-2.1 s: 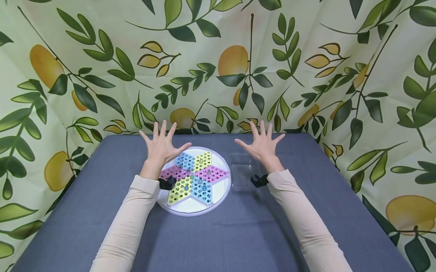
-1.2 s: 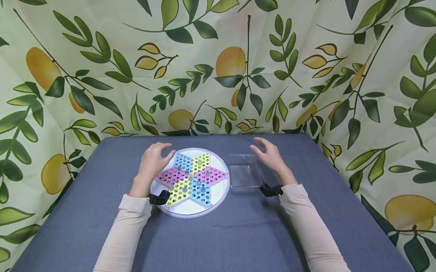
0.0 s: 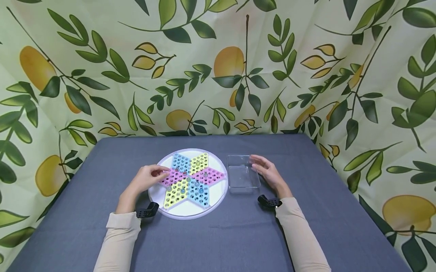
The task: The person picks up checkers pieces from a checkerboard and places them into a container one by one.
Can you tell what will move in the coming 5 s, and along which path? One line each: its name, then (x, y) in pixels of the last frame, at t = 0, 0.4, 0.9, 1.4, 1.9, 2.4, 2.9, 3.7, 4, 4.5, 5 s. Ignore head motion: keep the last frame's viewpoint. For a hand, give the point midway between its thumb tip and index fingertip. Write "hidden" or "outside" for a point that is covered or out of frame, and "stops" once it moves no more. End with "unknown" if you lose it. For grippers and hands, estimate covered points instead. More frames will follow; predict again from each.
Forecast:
clear glass marble: (169, 189) (169, 189) (169, 189) (169, 188) (169, 188) (172, 181) (179, 175) (194, 171) (201, 170) (208, 170) (217, 170)
left hand: (168, 174) (169, 177) (169, 187) (169, 191) (169, 191) (173, 184) (180, 178) (194, 173) (202, 173) (210, 172) (219, 173)

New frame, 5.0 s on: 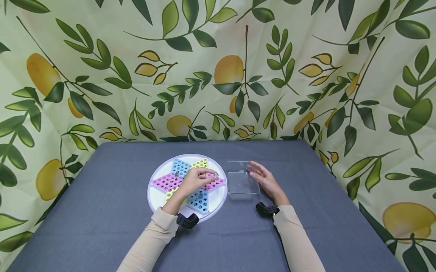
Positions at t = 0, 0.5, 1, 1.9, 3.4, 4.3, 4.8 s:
clear glass marble: (216, 175) (221, 176) (226, 179) (230, 183) (249, 196) stops
left hand: (218, 177) (224, 178) (228, 182) (232, 185) (211, 175) (195, 171) (185, 171)

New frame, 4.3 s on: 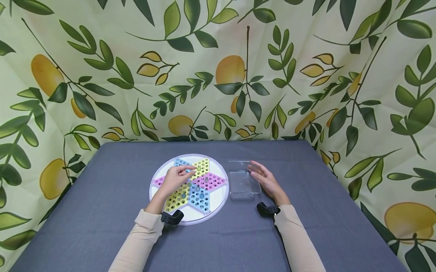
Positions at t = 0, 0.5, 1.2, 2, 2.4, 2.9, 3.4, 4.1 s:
left hand: (196, 171) (186, 171) (179, 173) (179, 174) (178, 176) (178, 176) (178, 175) (182, 171)

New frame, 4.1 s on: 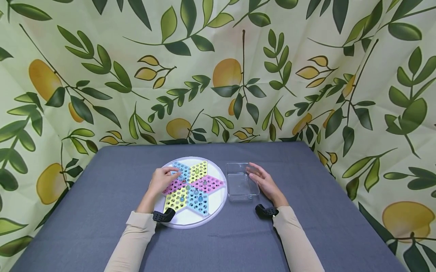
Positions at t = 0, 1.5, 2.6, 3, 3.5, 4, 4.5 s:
blue-tinted glass marble: (180, 172) (202, 173) (222, 181) (225, 183) (230, 186) (230, 187) hidden
left hand: (180, 173) (202, 174) (223, 183) (227, 185) (233, 189) stops

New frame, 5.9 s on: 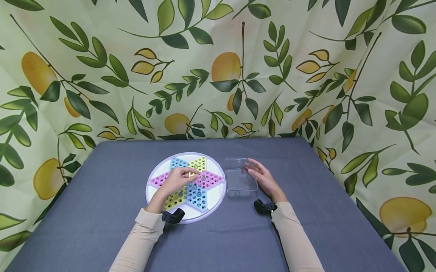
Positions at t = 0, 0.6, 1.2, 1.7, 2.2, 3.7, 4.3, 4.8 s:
red-centered glass marble: (183, 177) (183, 177) (183, 177) (183, 177) (183, 177) (191, 173) (202, 175) (213, 177)
left hand: (200, 177) (187, 175) (182, 176) (183, 178) (184, 179) (193, 175) (203, 178) (214, 180)

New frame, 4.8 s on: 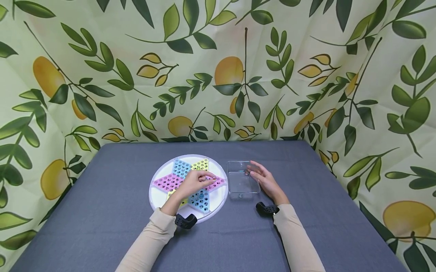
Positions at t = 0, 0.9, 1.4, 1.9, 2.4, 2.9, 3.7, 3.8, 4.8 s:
red-centered glass marble: (216, 178) (227, 181) (229, 183) (233, 187) (240, 193) stops
left hand: (217, 181) (230, 185) (233, 188) (234, 188) (226, 185) (216, 181) (200, 179) (197, 179) (185, 191)

